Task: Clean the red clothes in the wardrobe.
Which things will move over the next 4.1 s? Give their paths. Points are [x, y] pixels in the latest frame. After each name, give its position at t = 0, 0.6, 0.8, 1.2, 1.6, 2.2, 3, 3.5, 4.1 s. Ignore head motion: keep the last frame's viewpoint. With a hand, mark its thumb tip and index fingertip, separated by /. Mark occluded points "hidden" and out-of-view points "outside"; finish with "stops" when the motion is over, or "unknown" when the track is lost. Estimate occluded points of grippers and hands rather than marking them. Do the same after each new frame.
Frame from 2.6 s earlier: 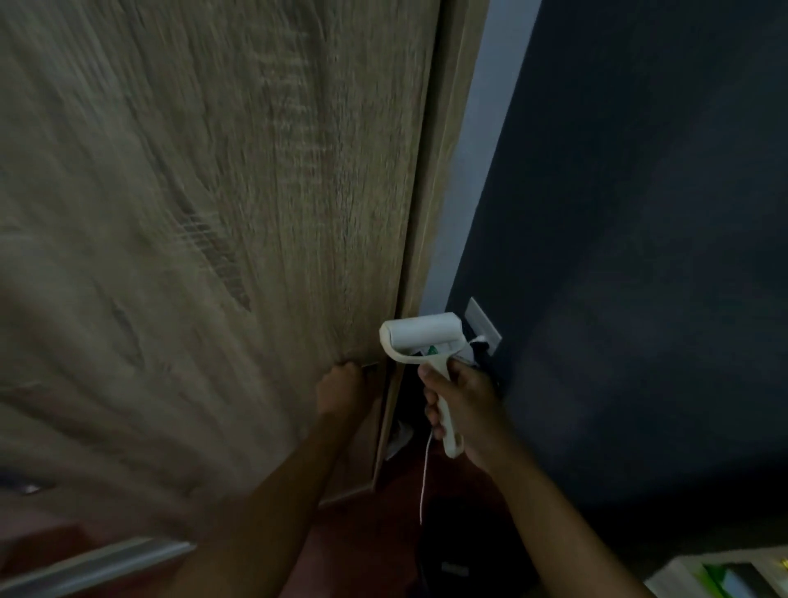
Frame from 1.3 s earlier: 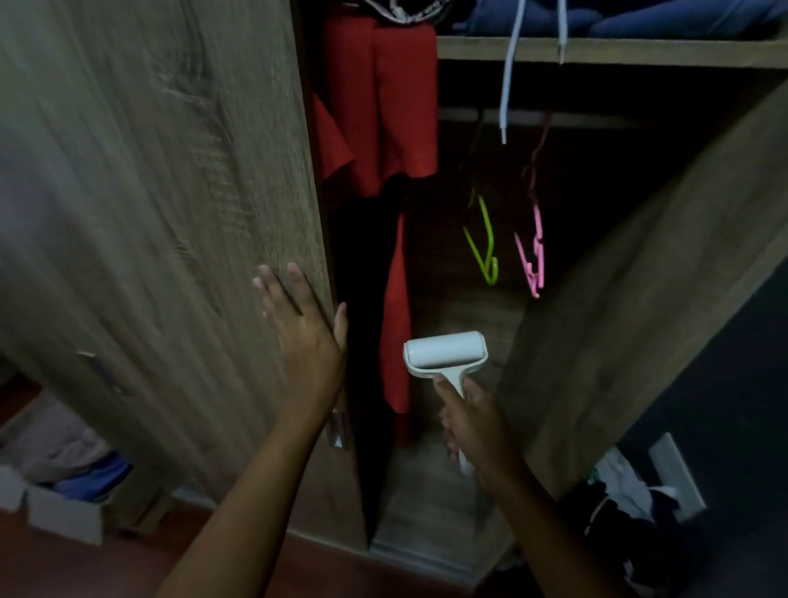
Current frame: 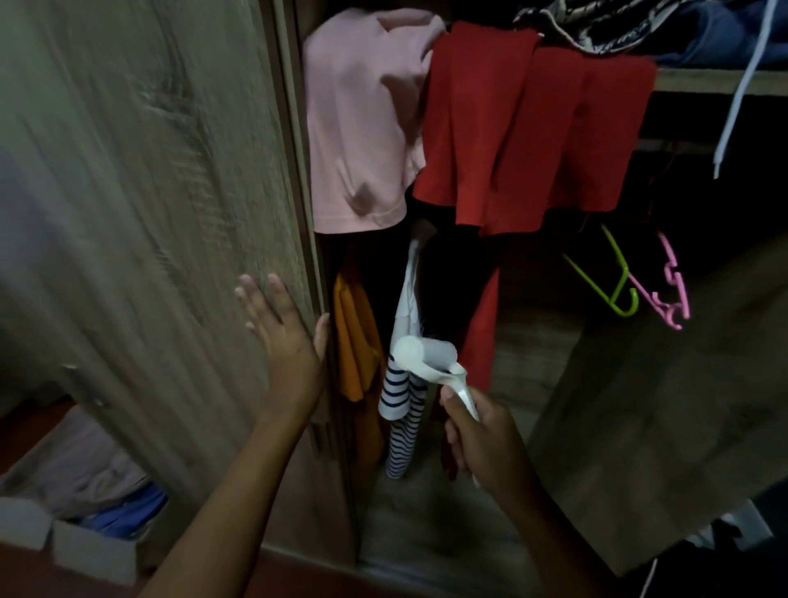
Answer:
white lint roller: [438, 371] [515, 353] [543, 348] [515, 285] [448, 401] [437, 386] [432, 400] [449, 323] [452, 316]
wooden sliding wardrobe door: [172, 271] [217, 267] stops
red short-sleeved shirt: [480, 339] [480, 339] [465, 345] [438, 350] [444, 346] [427, 350] [424, 353] [427, 352] [438, 360]
left hand: [325, 313]/[267, 279] [465, 318]/[433, 294] [498, 336]/[460, 315] [429, 321]/[436, 337] [409, 324]/[429, 340] [402, 318]/[413, 342] [398, 320]/[410, 343] [415, 323]/[413, 356] [430, 323]/[420, 360]
right hand: [446, 389]/[444, 416] [528, 379]/[505, 387] [559, 377]/[540, 395] [528, 305]/[512, 313] [462, 415]/[454, 425] [453, 400]/[451, 414] [451, 410]/[446, 416] [466, 344]/[461, 341] [474, 342]/[462, 327]

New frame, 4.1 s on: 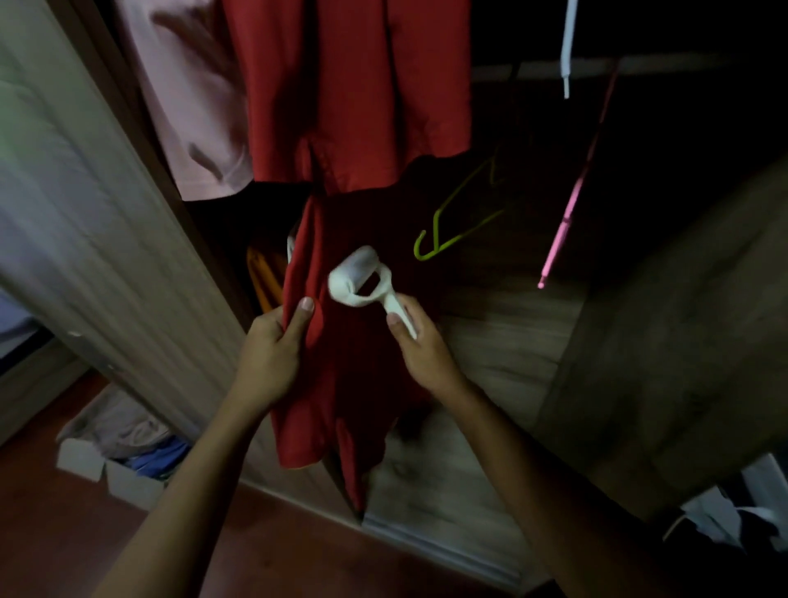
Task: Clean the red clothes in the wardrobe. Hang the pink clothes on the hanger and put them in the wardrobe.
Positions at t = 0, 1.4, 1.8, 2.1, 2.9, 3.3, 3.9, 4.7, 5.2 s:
white lint roller: [372, 287] [400, 310] [392, 283] [382, 310] [348, 297] [308, 365] [435, 450] hidden hidden
red short-sleeved shirt: [351, 333] [344, 318] [350, 321] [344, 323] [331, 323] [309, 326] [325, 294] stops
left hand: [308, 294]/[310, 333] [288, 302]/[283, 340] [290, 301]/[290, 335] [282, 303]/[282, 338] [283, 306]/[287, 342] [281, 302]/[281, 339] [351, 337]/[351, 311] outside outside
right hand: [390, 315]/[388, 299] [409, 328]/[410, 328] [406, 305]/[402, 304] [403, 328]/[396, 325] [377, 319]/[370, 316] [353, 380]/[349, 375] [478, 472]/[485, 471] unknown

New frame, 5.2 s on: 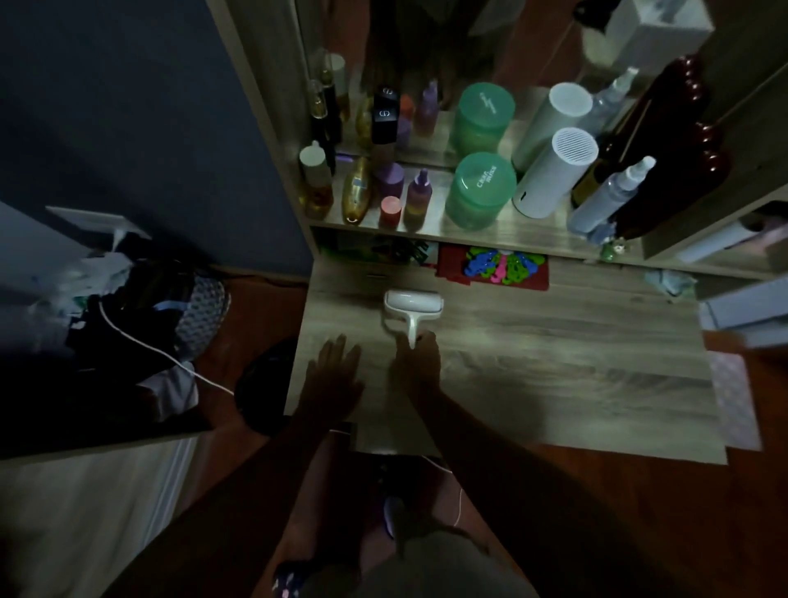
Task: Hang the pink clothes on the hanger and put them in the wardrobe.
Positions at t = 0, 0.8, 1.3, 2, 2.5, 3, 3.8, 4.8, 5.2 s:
white lint roller: [414, 312] [409, 361] hidden hidden hidden hidden hidden hidden hidden
left hand: [360, 392]/[355, 351] [219, 386]/[200, 352] unknown
right hand: [400, 332]/[409, 339] [272, 334]/[279, 333] unknown

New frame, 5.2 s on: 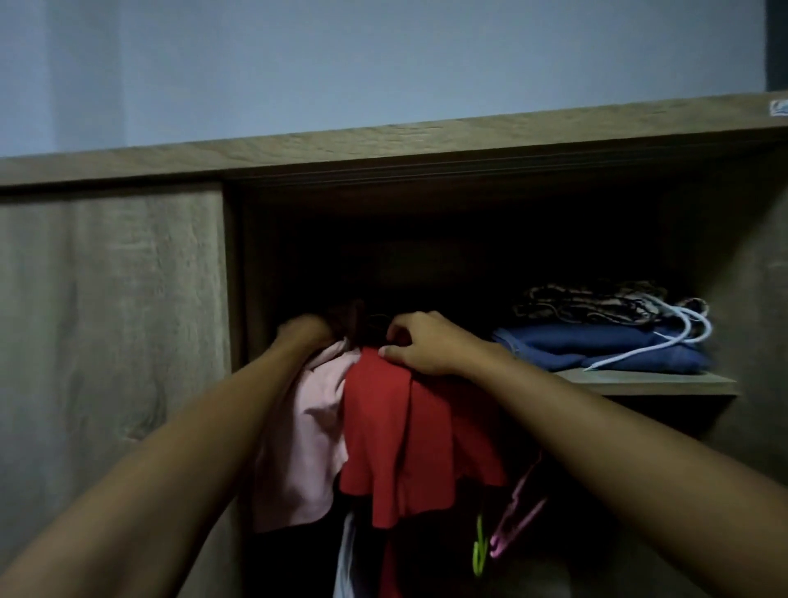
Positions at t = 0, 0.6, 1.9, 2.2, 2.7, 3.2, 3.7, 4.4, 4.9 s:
pink polo shirt: [302, 438] [310, 378] [357, 497] [364, 507] outside outside outside outside outside
left hand: [349, 327]/[327, 331] [304, 268]/[307, 266] [286, 430]/[284, 361] [285, 350]/[293, 358] [341, 296]/[341, 302] [333, 461]/[356, 407] [331, 394]/[333, 428] [319, 362]/[333, 435] [334, 503]/[335, 476]
right hand: [381, 352]/[392, 346] [374, 336]/[378, 334] [357, 258]/[355, 246] [386, 284]/[379, 274] [327, 466]/[351, 469] [436, 338]/[425, 342] [461, 382]/[430, 385] [370, 423]/[374, 444] [377, 397]/[367, 414]

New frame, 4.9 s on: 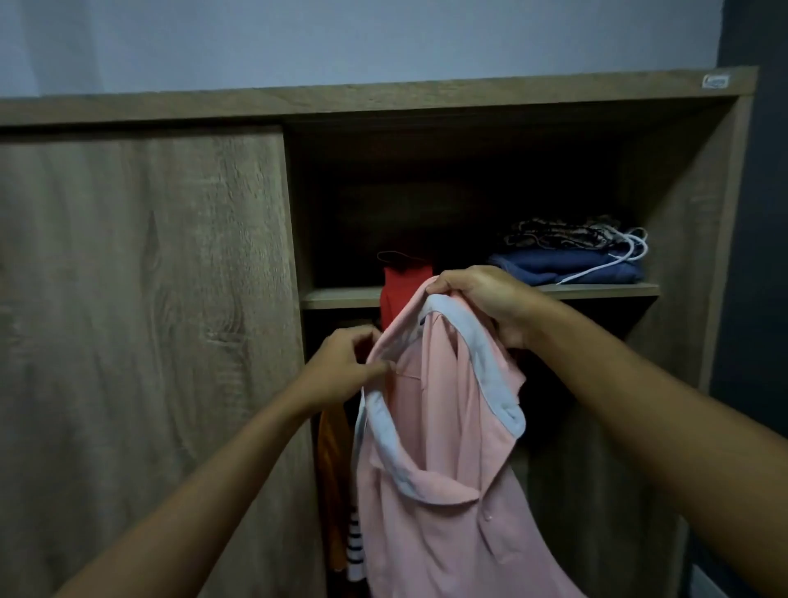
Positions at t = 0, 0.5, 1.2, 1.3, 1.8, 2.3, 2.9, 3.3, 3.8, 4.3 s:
pink polo shirt: [443, 462] [441, 471] [403, 456] [408, 458] [433, 475] [436, 463] [472, 444] [470, 457] [478, 526] [560, 585]
green plastic hanger: hidden hidden hidden hidden hidden [476, 410] [480, 398] [521, 395] [552, 444] [642, 461]
left hand: [394, 369]/[392, 353] [394, 314]/[407, 343] [403, 307]/[406, 321] [391, 352]/[386, 347] [364, 356]/[360, 355] [413, 339]/[411, 364] [434, 335]/[421, 360] [442, 337]/[433, 363] [454, 351]/[439, 385] [516, 364]/[502, 400]
right hand: [430, 291]/[424, 302] [467, 375]/[452, 380] [441, 316]/[445, 336] [446, 298]/[450, 315] [475, 344]/[478, 359] [497, 355]/[501, 368] [486, 353]/[482, 363] [510, 371]/[500, 364] [609, 490]/[599, 476] [714, 473]/[697, 501]

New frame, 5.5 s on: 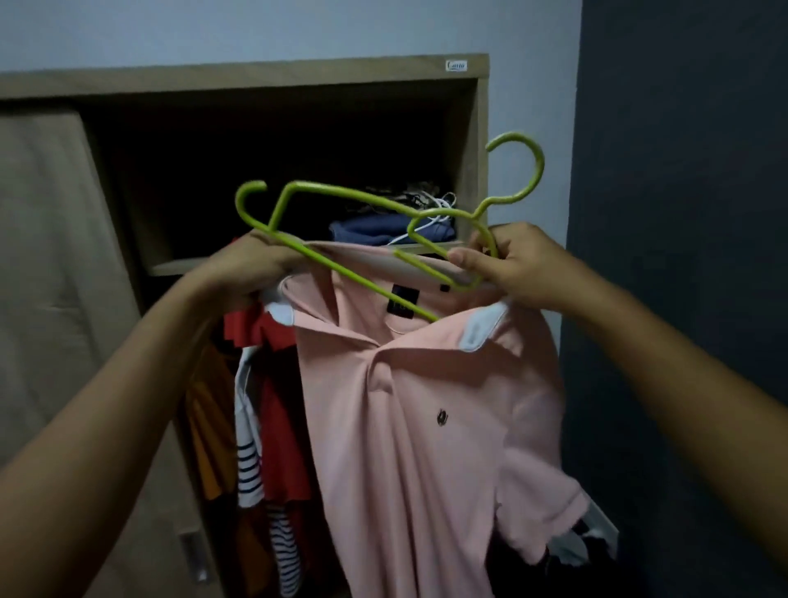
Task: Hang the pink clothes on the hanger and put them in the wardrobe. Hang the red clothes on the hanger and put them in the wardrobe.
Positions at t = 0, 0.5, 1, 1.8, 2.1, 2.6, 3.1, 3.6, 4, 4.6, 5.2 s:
pink polo shirt: [419, 419] [435, 432] [455, 441] [393, 425] [416, 434] [417, 459] [368, 460] [379, 446] [358, 412] [332, 400] [320, 364]
green plastic hanger: [425, 247] [429, 284] [415, 326] [385, 304] [390, 303] [396, 334] [356, 351] [353, 350] [336, 307] [341, 300] hidden
red polo shirt: [256, 323] [256, 323] [256, 323] [256, 323] [256, 323] [256, 323] [256, 323] [256, 323] [256, 323] [256, 323] [199, 234]
left hand: [311, 267]/[317, 271] [283, 288]/[281, 286] [332, 313]/[312, 320] [336, 294]/[322, 305] [330, 287]/[334, 303] [360, 309]/[347, 327] [310, 336]/[319, 344] [308, 269]/[299, 256] [275, 270]/[267, 254] [270, 271]/[262, 253] [256, 227]/[225, 232]
right hand: [450, 251]/[482, 275] [453, 289]/[496, 296] [429, 320]/[458, 319] [477, 281]/[464, 249] [449, 218]/[452, 207] [379, 218]/[381, 244] [395, 316]/[411, 332] [389, 323]/[410, 349] [350, 332]/[348, 336] [342, 323]/[338, 330] [294, 284]/[312, 299]

